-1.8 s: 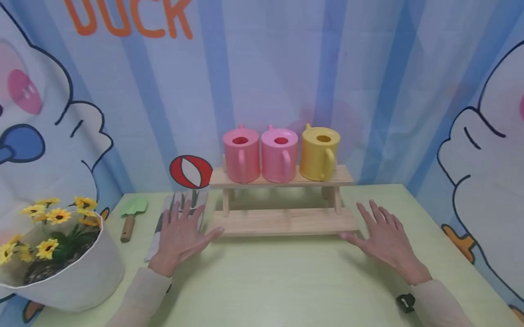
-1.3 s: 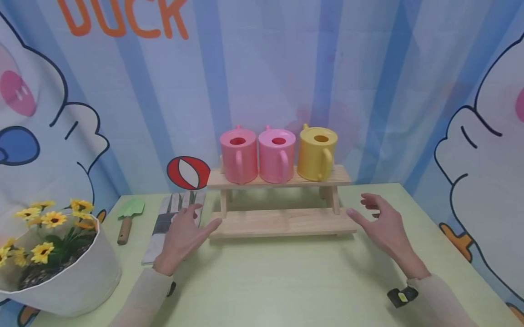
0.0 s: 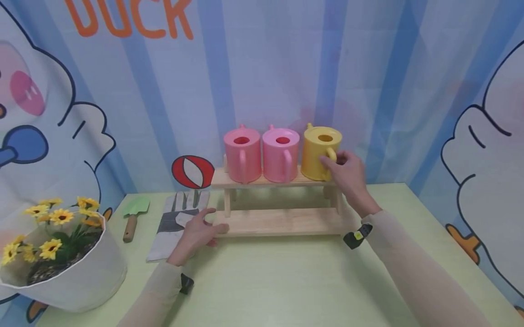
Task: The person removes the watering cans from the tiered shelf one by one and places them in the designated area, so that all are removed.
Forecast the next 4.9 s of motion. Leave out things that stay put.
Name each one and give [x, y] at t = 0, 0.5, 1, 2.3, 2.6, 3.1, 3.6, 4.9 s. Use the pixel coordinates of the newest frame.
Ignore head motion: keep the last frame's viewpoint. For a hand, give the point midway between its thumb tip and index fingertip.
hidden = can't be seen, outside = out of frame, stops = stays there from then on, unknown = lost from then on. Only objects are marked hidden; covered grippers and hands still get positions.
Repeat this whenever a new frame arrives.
yellow watering can: [320, 153] [321, 152] [320, 153] [334, 167] [337, 177] [343, 199] [349, 224] [355, 252]
right hand: [320, 158] [317, 159] [320, 161] [337, 179] [342, 190] [349, 213] [355, 236] [358, 265]

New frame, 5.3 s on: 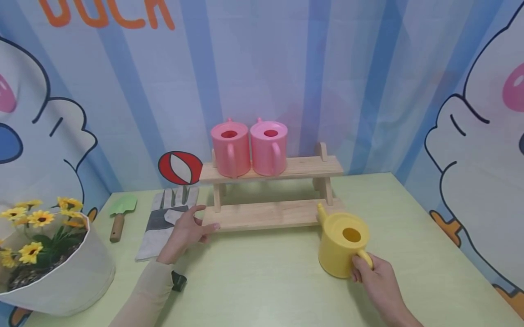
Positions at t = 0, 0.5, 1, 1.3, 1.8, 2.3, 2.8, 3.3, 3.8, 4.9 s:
yellow watering can: [343, 244] [343, 245] [336, 254] stops
right hand: [346, 256] [343, 257] [345, 255] [358, 236] [339, 207] [300, 180] [281, 156] [271, 154] [266, 158] [267, 155]

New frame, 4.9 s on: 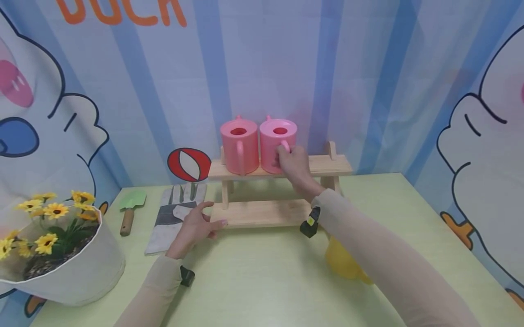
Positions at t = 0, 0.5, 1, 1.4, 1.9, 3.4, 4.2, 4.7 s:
light pink watering can: [278, 145] [279, 146] [284, 150] [288, 160] [294, 185] [299, 236] [301, 243] [301, 245]
right hand: [275, 153] [279, 154] [285, 160] [292, 172] [294, 194] [301, 245] [301, 254] [298, 257]

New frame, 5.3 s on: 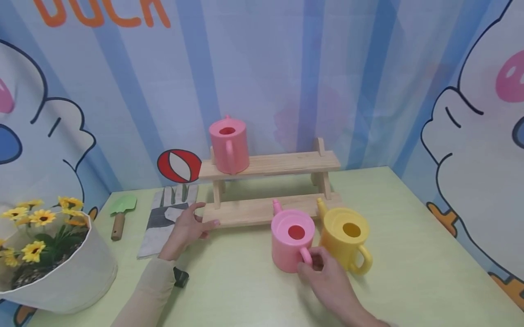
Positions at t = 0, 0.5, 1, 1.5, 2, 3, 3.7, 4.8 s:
right hand: [296, 251] [301, 224] [270, 188] [235, 157] [228, 150] [224, 157] [224, 153] [231, 157]

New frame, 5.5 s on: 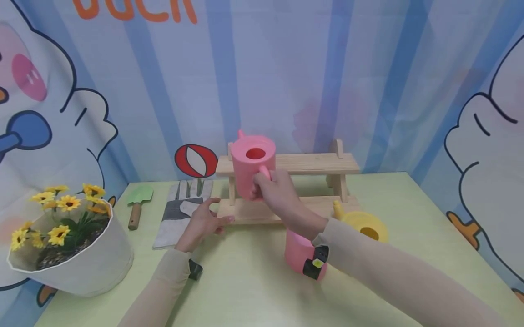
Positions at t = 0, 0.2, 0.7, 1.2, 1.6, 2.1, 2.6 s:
coral pink watering can: [253, 165] [253, 174] [256, 199] [255, 222] [253, 235] [251, 241] [251, 243]
right hand: [255, 182] [256, 190] [258, 218] [257, 237] [255, 250] [253, 257] [252, 260]

